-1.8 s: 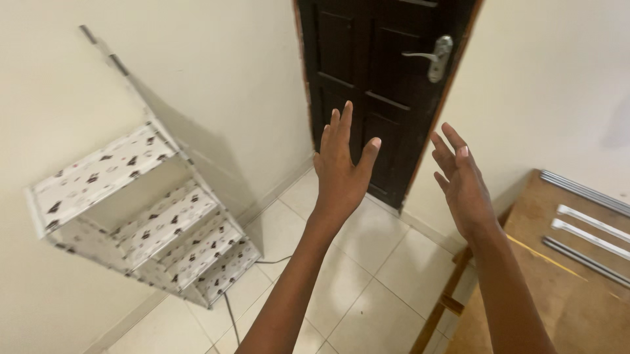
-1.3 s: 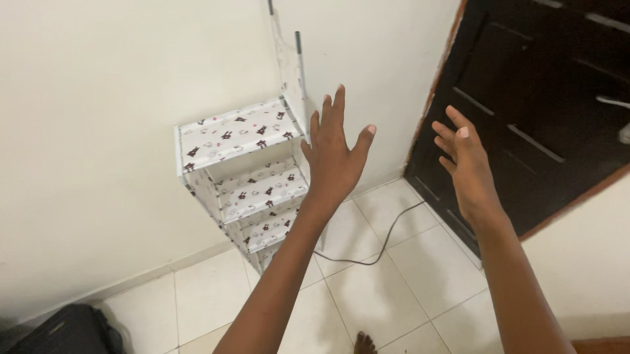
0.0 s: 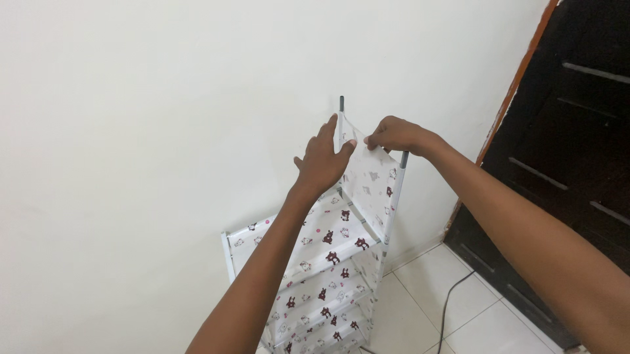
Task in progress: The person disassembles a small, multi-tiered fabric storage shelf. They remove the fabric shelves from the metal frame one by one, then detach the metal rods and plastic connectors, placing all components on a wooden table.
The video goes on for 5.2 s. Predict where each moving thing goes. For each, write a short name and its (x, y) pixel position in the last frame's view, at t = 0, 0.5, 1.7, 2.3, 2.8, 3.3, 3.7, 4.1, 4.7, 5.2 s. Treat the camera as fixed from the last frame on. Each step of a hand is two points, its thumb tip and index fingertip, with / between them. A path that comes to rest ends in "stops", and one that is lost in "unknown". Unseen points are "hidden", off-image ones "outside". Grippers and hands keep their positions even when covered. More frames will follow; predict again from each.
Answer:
white bear-print fabric panel: (371, 180) (368, 150) (470, 19) (535, 121) outside hidden hidden hidden hidden hidden
left hand: (355, 144)/(332, 116) (391, 150)/(367, 125) (396, 37)/(406, 27) (484, 82)/(480, 76) outside unknown
right hand: (367, 143)/(373, 150) (363, 91)/(369, 107) (508, 49)/(521, 37) (607, 185)/(595, 177) outside unknown

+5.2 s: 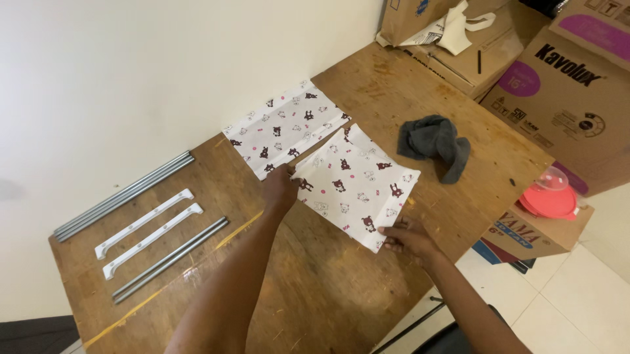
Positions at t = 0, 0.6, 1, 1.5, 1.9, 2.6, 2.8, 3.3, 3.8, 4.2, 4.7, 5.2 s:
white bear-print fabric panel: (354, 186) (375, 163) (382, 163) (385, 173) stops
left hand: (301, 180)/(292, 174) (351, 192)/(341, 165) (354, 181)/(346, 156) (340, 104)/(309, 77) (162, 194)/(104, 179) unknown
right hand: (381, 229)/(384, 224) (382, 205)/(388, 203) (397, 197)/(401, 207) (424, 107)/(436, 87) (289, 148)/(299, 103) outside outside unknown

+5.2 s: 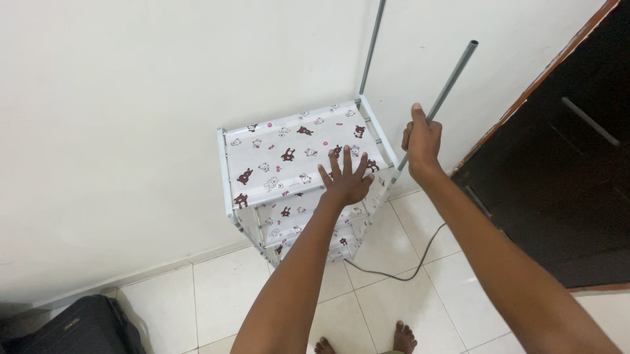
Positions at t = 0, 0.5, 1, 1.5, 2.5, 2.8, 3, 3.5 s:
gray metal rod: (436, 106) (482, 45) (547, 115) (541, 168) outside hidden hidden outside
left hand: (372, 177)/(366, 156) (372, 173)/(362, 154) (412, 124)/(416, 123) (428, 137)/(431, 130) outside outside outside outside
right hand: (410, 105)/(418, 131) (497, 8)/(471, 60) (550, 90)/(521, 103) outside unknown

